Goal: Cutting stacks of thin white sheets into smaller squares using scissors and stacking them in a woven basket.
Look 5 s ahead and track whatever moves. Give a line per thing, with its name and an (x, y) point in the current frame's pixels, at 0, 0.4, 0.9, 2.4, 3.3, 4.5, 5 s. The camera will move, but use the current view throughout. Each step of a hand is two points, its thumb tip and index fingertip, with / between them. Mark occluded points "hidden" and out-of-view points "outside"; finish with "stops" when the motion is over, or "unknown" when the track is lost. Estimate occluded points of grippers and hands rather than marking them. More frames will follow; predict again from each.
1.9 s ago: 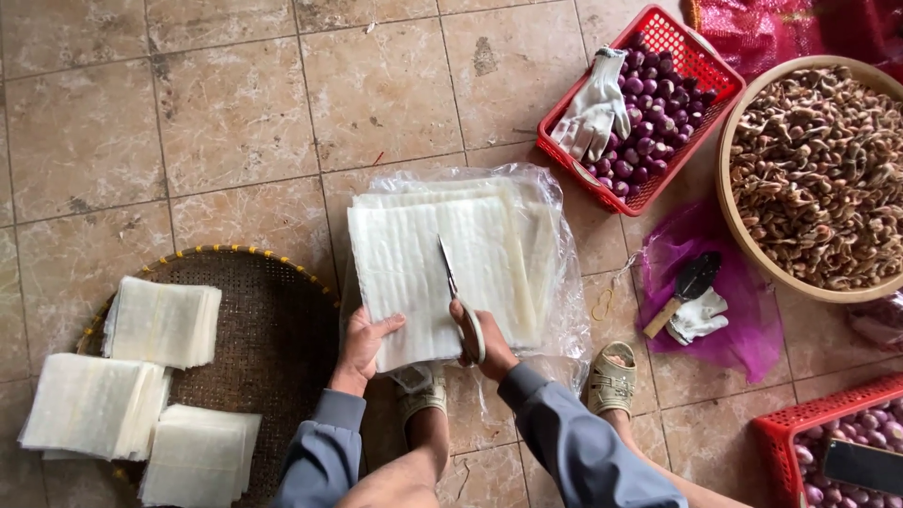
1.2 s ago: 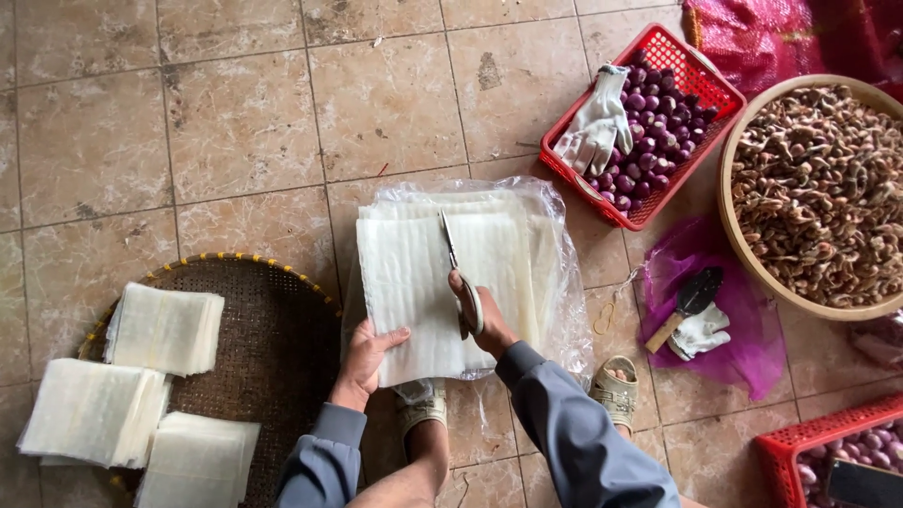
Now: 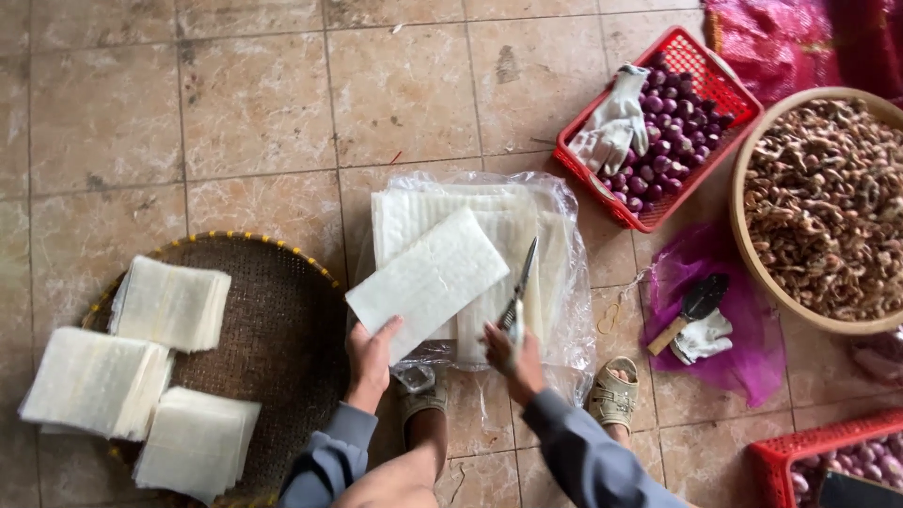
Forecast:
metal scissors: (516, 299) (514, 389) (490, 361) (475, 349) (523, 319) (508, 270) (536, 279)
thin stack of white sheets: (427, 284) (435, 280) (447, 285) (426, 303) (415, 299) (476, 285) (476, 289)
left hand: (397, 322)/(387, 319) (400, 315)/(392, 309) (408, 322)/(402, 319) (409, 322)/(397, 318) (421, 312)/(402, 305) (468, 294)/(453, 283) (456, 300)/(437, 282)
right hand: (489, 329)/(489, 330) (513, 407)/(503, 402) (484, 380)/(482, 380) (463, 336)/(472, 371) (497, 323)/(510, 337) (507, 299)/(520, 300) (505, 300)/(524, 298)

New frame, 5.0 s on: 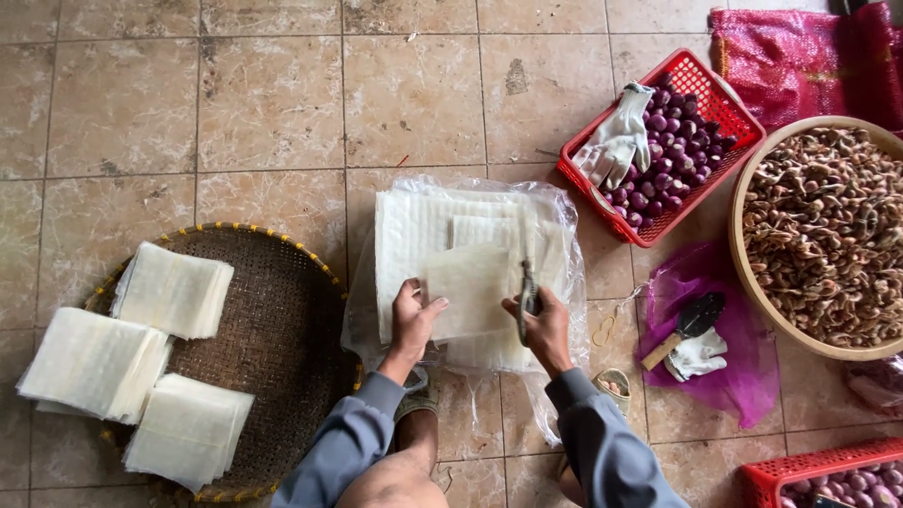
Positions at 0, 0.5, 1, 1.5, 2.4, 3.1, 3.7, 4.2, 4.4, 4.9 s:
metal scissors: (528, 282) (531, 277) (534, 280) (536, 286) (522, 284) (519, 285) (513, 285) (509, 293) (551, 298) (548, 294)
thin stack of white sheets: (468, 291) (470, 299) (477, 299) (462, 308) (457, 308) (456, 308) (453, 313) (326, 317) (274, 332) (276, 333)
left hand: (447, 300)/(430, 282) (419, 295)/(419, 287) (406, 295)/(398, 292) (389, 294)/(379, 291) (421, 296)/(412, 294) (417, 299)/(405, 278) (429, 312)/(394, 279) (321, 322)/(304, 329) (266, 339)/(251, 344) (314, 343)/(300, 341)
right hand: (497, 302)/(516, 301) (485, 308)/(507, 303) (493, 305)/(511, 307) (490, 311)/(512, 310) (485, 316)/(501, 310) (492, 309)/(500, 316) (486, 310)/(493, 319) (481, 315)/(491, 315) (520, 319)/(533, 319) (527, 312)/(544, 312)

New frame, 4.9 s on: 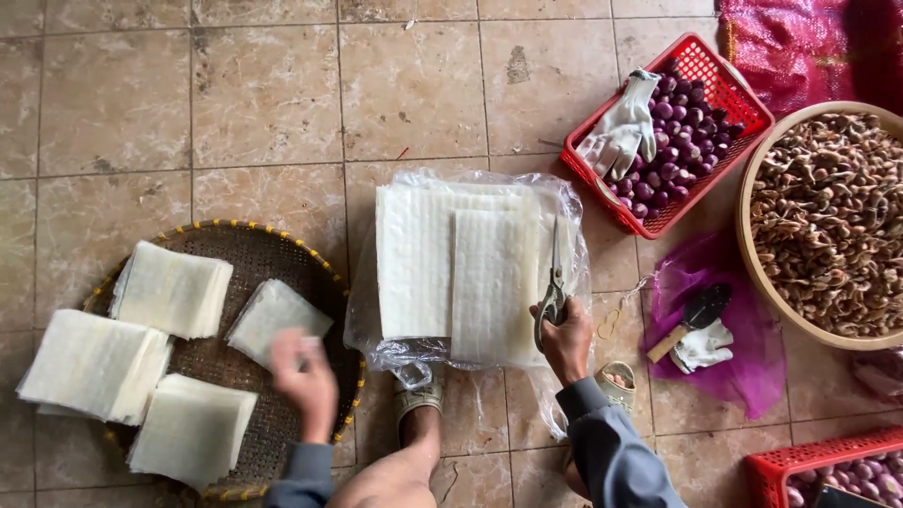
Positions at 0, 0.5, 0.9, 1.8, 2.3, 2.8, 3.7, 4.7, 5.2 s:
metal scissors: (553, 289) (540, 286) (548, 292) (494, 324) (521, 360) (490, 388) (484, 378) (464, 349) (459, 355)
thin stack of white sheets: (492, 286) (494, 288) (476, 294) (443, 305) (414, 300) (425, 288) (444, 290) (436, 306) (431, 306)
left hand: (317, 341)/(302, 339) (462, 347)/(448, 331) (434, 348)/(435, 335) (425, 342)/(416, 338) (396, 337)/(385, 327) (396, 317)/(387, 304) (407, 322)/(398, 306) (411, 327)/(396, 314) (409, 323)/(393, 312)
right hand: (532, 308)/(550, 308) (529, 310)/(547, 315) (517, 313)/(542, 320) (461, 336)/(472, 344) (508, 378)/(508, 374) (488, 414)/(475, 396) (478, 395)/(480, 406) (456, 338)/(451, 377) (452, 343)/(450, 389)

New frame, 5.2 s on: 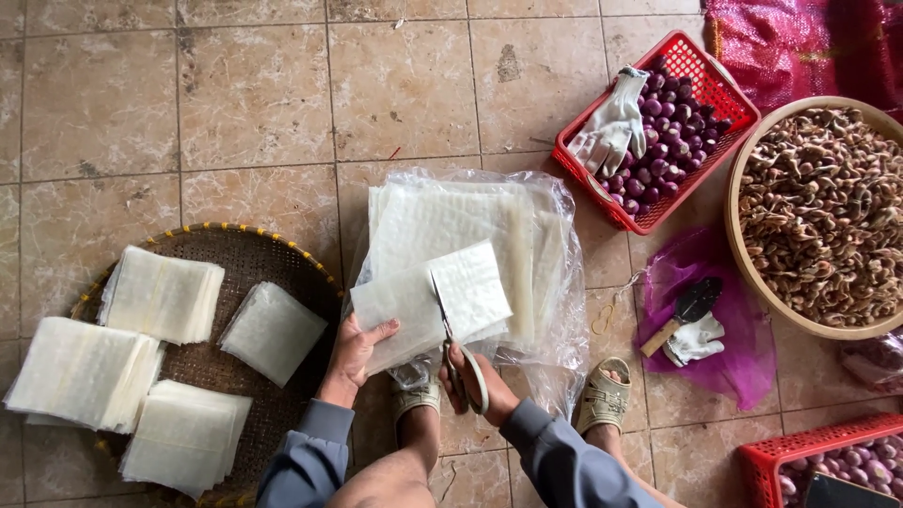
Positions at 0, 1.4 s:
thin stack of white sheets: (427, 305) (385, 314)
left hand: (404, 322)/(388, 312) (376, 324)/(370, 306)
right hand: (448, 342)/(447, 387) (470, 372)/(447, 397)

